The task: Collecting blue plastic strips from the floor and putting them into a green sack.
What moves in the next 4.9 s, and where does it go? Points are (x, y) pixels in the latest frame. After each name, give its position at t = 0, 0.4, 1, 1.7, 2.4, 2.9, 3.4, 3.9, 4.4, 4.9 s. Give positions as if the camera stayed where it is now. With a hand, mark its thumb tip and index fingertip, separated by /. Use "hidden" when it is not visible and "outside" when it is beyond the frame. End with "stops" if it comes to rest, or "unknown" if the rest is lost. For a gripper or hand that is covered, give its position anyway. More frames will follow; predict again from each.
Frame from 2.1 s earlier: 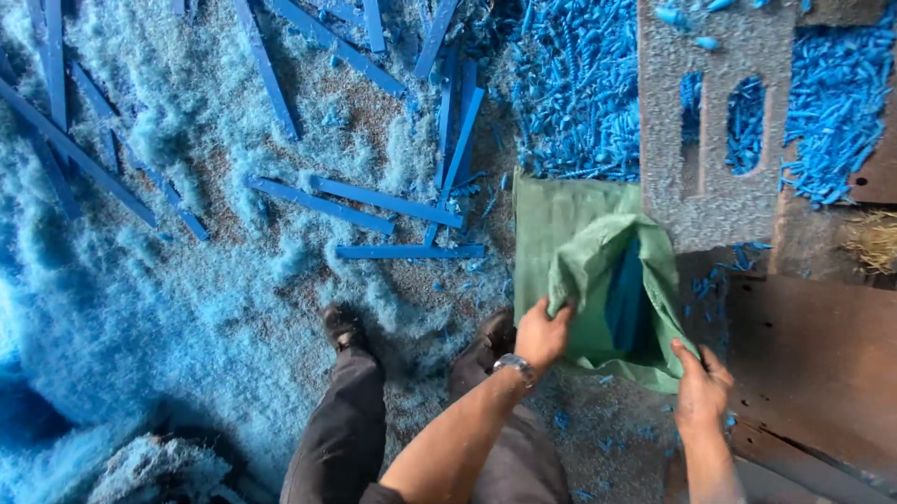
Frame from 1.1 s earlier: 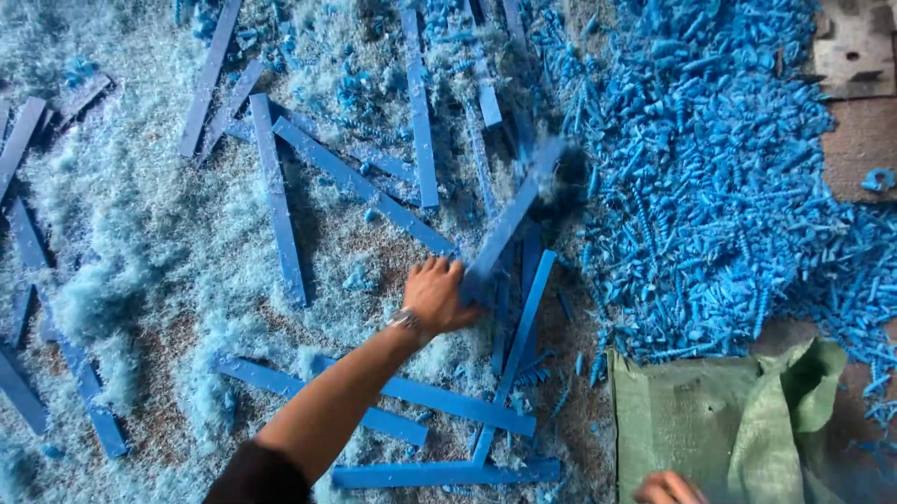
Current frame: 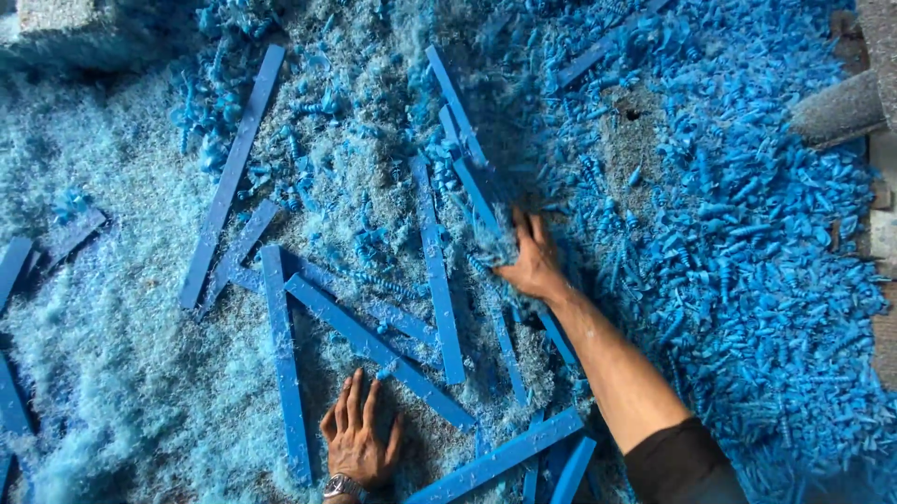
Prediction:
blue plastic strip: hidden hidden (468, 97) (504, 19) outside (474, 284) (362, 200) (3, 420) stops
blue plastic strip: (603, 49) (603, 49) (603, 49) (603, 49) outside (560, 234) (446, 180) (36, 339) stops
blue plastic strip: (460, 112) (437, 230) (363, 228) (412, 321) (412, 321) (412, 321) hidden hidden hidden hidden
blue plastic strip: (479, 200) (429, 332) (429, 332) hidden hidden hidden hidden hidden hidden hidden
right hand: (491, 270)/(520, 203) (507, 279)/(521, 235) (407, 240)/(442, 230) (544, 122)/(565, 96) (536, 91)/(549, 80) (543, 358)/(578, 336) (388, 312)/(413, 298) (351, 277)/(367, 249) (484, 210)/(501, 178) (478, 205)/(492, 176)

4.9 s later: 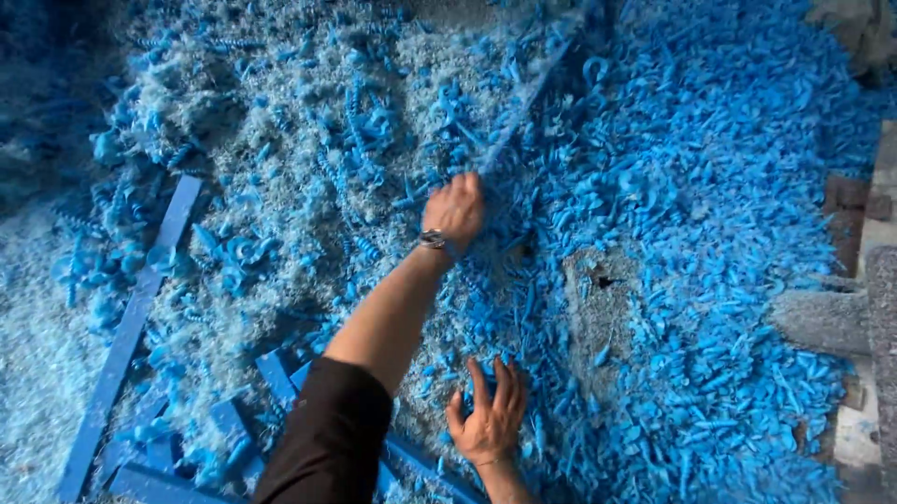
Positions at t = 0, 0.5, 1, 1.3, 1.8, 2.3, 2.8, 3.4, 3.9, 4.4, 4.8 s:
blue plastic strip: outside outside outside outside outside outside outside outside (504, 492) hidden hidden
long blue plastic strip: (530, 98) (230, 278) (27, 372) outside stops
long blue plastic strip: (133, 329) (74, 391) outside outside stops
left hand: (463, 186)/(461, 175) (49, 405)/(35, 398) outside outside outside outside outside outside outside outside outside
right hand: (457, 389)/(474, 355) (473, 395)/(488, 363) (493, 395)/(507, 368) (464, 450)/(478, 410) outside outside outside outside outside outside outside

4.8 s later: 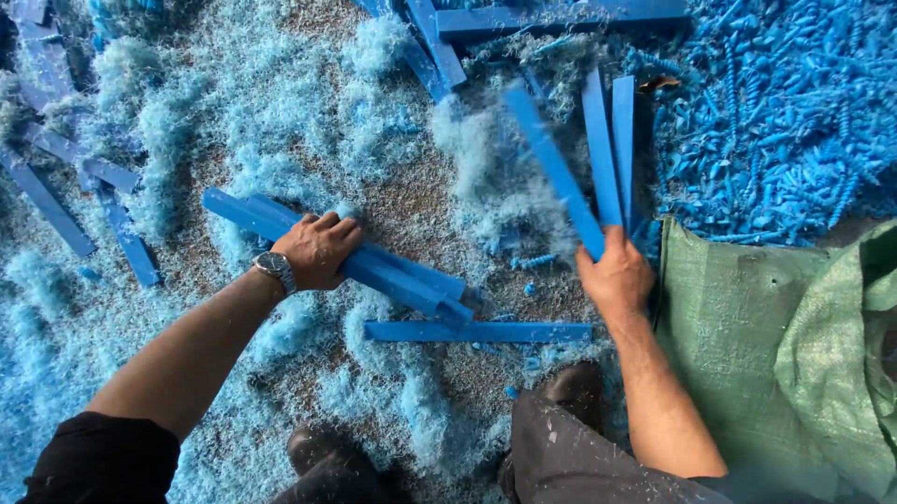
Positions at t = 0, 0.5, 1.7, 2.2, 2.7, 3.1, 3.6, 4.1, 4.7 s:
green woven sack: (778, 350) (778, 350) (778, 350) (778, 350) (778, 350) (778, 350) (778, 350) (778, 350) (755, 356)
bundle of blue plastic strips: (343, 256) (410, 127) (416, 118) (459, 196) (484, 204) (516, 231) (587, 272) (764, 464) outside
blue plastic strip: (554, 168) (605, 155) hidden hidden hidden hidden hidden hidden hidden
blue plastic strip: (476, 332) (476, 332) (491, 166) hidden hidden hidden hidden hidden hidden
left hand: (341, 270)/(359, 234) (454, 167)/(446, 138) (461, 179)/(446, 142) (466, 245)/(465, 154) (490, 244)/(476, 194) (518, 253)/(487, 192) (610, 287)/(617, 253) (758, 349)/(744, 336) (670, 299)/(644, 273)
right hand: (577, 246)/(603, 233) (572, 236)/(587, 240) (518, 243)/(535, 210) (477, 251)/(490, 195) (456, 269)/(459, 234) (472, 278)/(475, 247) (609, 374)/(556, 309) outside/(705, 446) outside

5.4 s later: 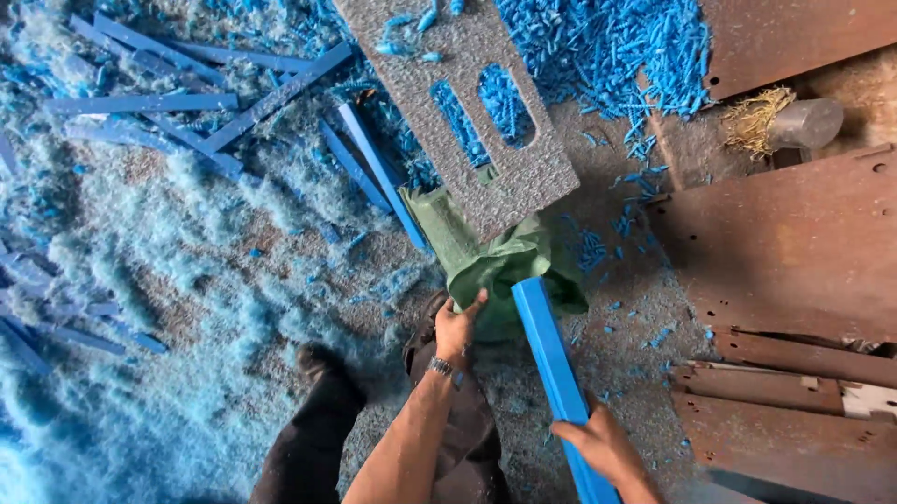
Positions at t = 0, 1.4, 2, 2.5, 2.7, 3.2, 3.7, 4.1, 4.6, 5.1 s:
green woven sack: (498, 266) (388, 381) (397, 370) (380, 382) (368, 387) (372, 381) (385, 386) (405, 387) (402, 386) (396, 369)
bundle of blue plastic strips: (563, 389) (524, 423) (533, 484) (487, 430) (478, 427) (454, 420) (451, 446) (480, 436) (485, 447) (483, 425)
left hand: (485, 294)/(475, 288) (366, 451)/(383, 447) (368, 470)/(389, 468) (357, 488)/(368, 466) (352, 483)/(364, 466) (329, 476)/(341, 461) (344, 467)/(357, 455) (357, 458)/(367, 445) (333, 457)/(341, 440) (335, 470)/(344, 446)
right hand: (555, 426)/(564, 401) (495, 415)/(506, 418) (494, 460)/(507, 464) (435, 399)/(450, 382) (427, 406)/(452, 369) (483, 415)/(484, 409) outside/(517, 482) (529, 495)/(536, 477) outside (493, 419)/(506, 387)

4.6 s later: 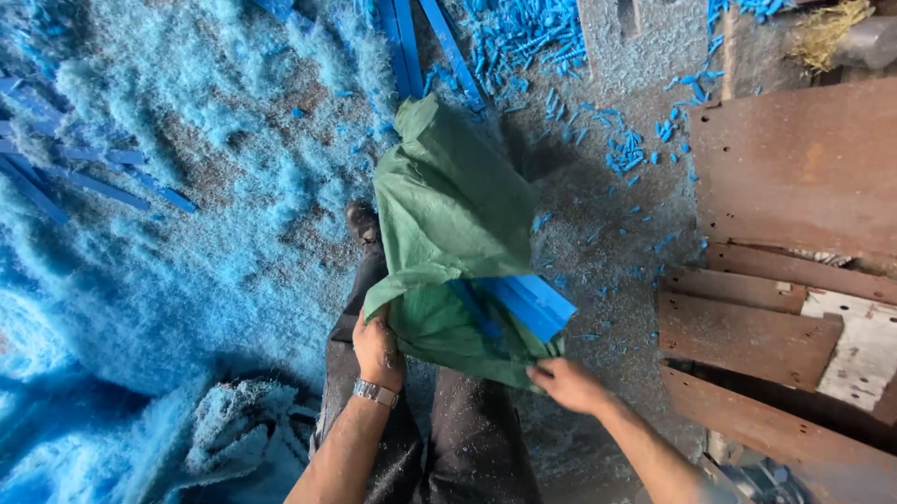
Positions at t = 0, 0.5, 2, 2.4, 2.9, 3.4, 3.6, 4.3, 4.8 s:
green woven sack: (455, 238) (446, 226) (487, 190) (478, 200) (477, 188) stops
bundle of blue plastic strips: (521, 304) (512, 291) (520, 251) (527, 265) (548, 271) (559, 267) (557, 255) (574, 208) (535, 251)
left hand: (381, 302)/(386, 289) (380, 315)/(386, 296) (431, 277)/(438, 255) (434, 287)/(442, 269) (417, 271)/(427, 252) (400, 260)/(413, 244) (399, 259)/(411, 244) (393, 267)/(402, 249) (390, 255)/(409, 245)
right hand: (533, 370)/(541, 382) (523, 286)/(537, 259) (521, 246)/(548, 217) (526, 254)/(544, 231) (560, 250)/(555, 250) (557, 260)/(543, 254) (558, 245)/(543, 243) (611, 243)/(587, 234) (573, 294)/(555, 302)

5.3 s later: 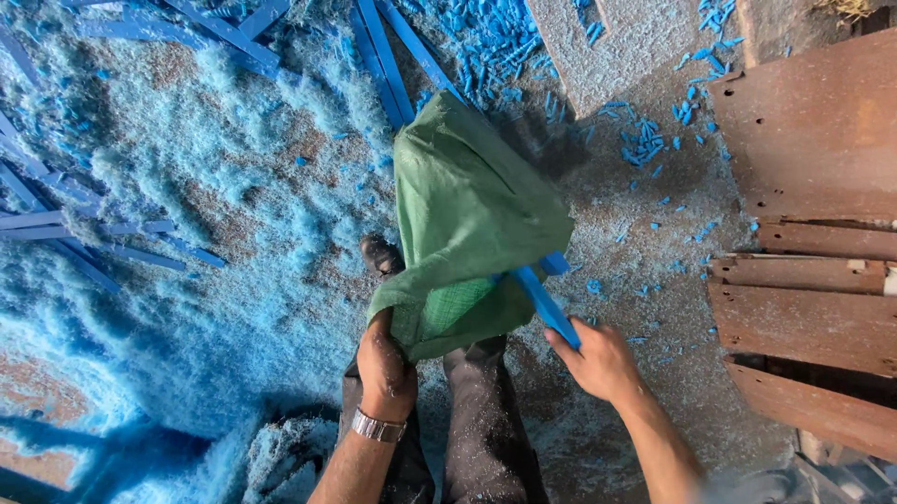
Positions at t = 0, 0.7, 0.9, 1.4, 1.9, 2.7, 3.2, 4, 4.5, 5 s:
green woven sack: (469, 224) (467, 220) (463, 228) (474, 241) (462, 255) (477, 225) (476, 232) (459, 216) (475, 253) (451, 247)
bundle of blue plastic strips: (544, 297) (519, 291) (527, 285) (574, 294) (528, 336) (537, 311) (544, 292) (524, 275) (513, 298) (437, 294)
left hand: (381, 308)/(400, 293) (378, 312)/(397, 298) (369, 311)/(387, 297) (368, 313)/(387, 300) (339, 307)/(365, 290) (362, 292)/(385, 284) (364, 297)/(373, 289) (408, 316)/(368, 294) (392, 337)/(410, 321) (360, 317)/(372, 306)
right hand: (544, 334)/(558, 334) (497, 294)/(497, 266) (523, 282)/(523, 271) (568, 353)/(576, 330) (519, 398)/(545, 399) (565, 294)/(583, 293) (630, 282)/(624, 289) (595, 267)/(588, 294) (637, 347)/(605, 351) (609, 282)/(607, 315)

